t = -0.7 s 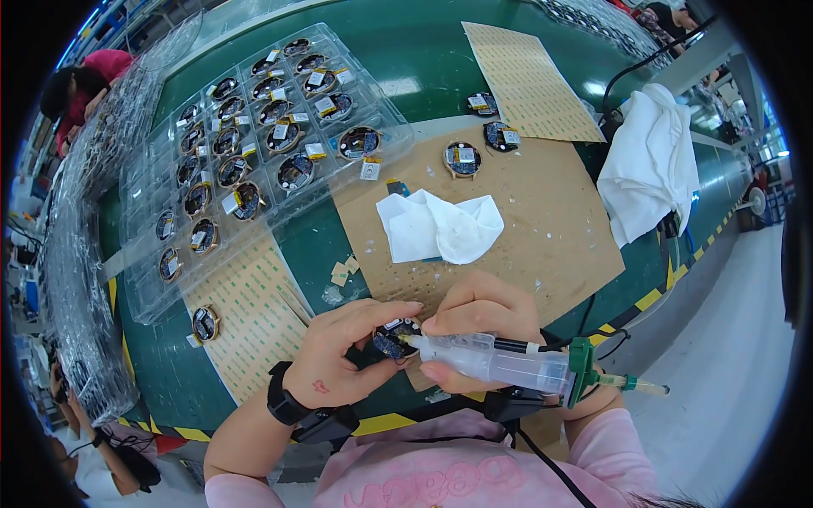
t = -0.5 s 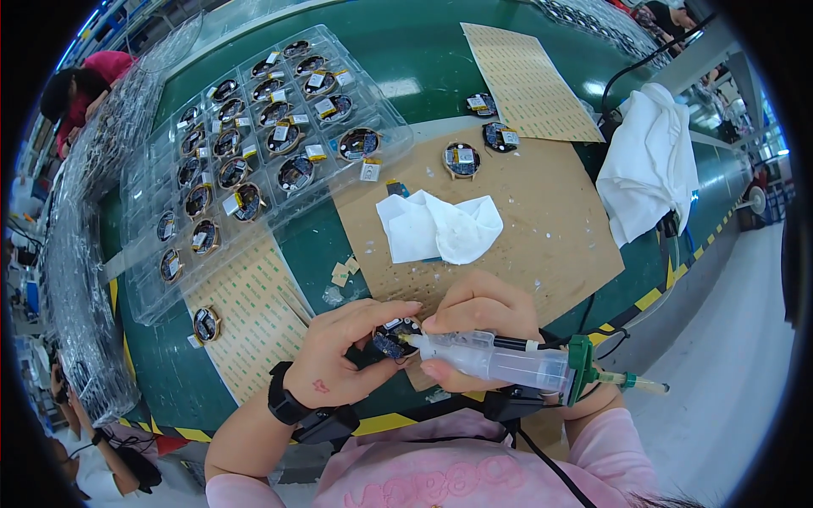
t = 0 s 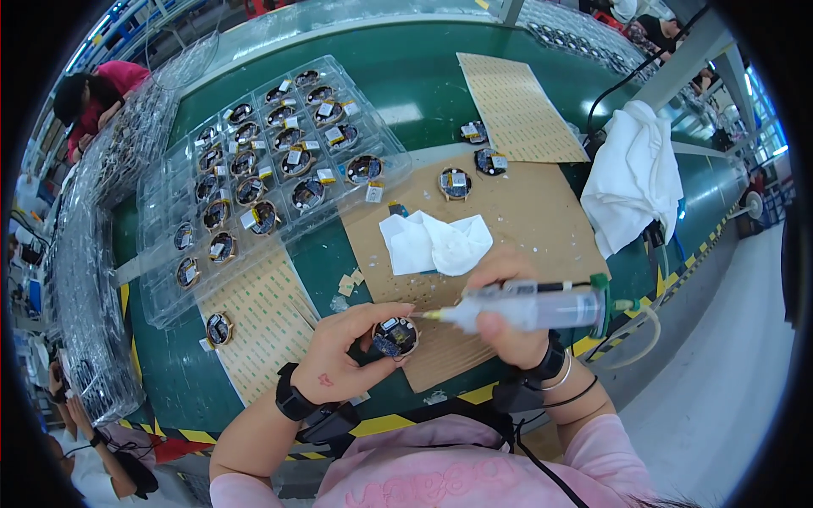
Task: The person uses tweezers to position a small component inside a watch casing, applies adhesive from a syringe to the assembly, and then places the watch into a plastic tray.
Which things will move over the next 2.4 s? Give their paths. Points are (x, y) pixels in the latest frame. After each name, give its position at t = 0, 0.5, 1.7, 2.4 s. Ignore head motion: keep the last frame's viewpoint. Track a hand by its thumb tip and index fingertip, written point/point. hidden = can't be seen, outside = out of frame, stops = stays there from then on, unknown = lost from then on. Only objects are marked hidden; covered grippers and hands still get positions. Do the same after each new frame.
round watch casing with exposed electronics: (395, 337) (210, 289) (118, 145) hidden
clear adhesive syringe with green cap: (527, 310) (535, 258) (548, 271) (513, 260)
left hand: (396, 363)/(404, 310) (239, 313)/(198, 248) (122, 140)/(114, 145) (93, 165)/(95, 170)
right hand: (460, 326)/(468, 288) (482, 258)/(492, 241) (512, 269)/(525, 256) (471, 263)/(482, 241)

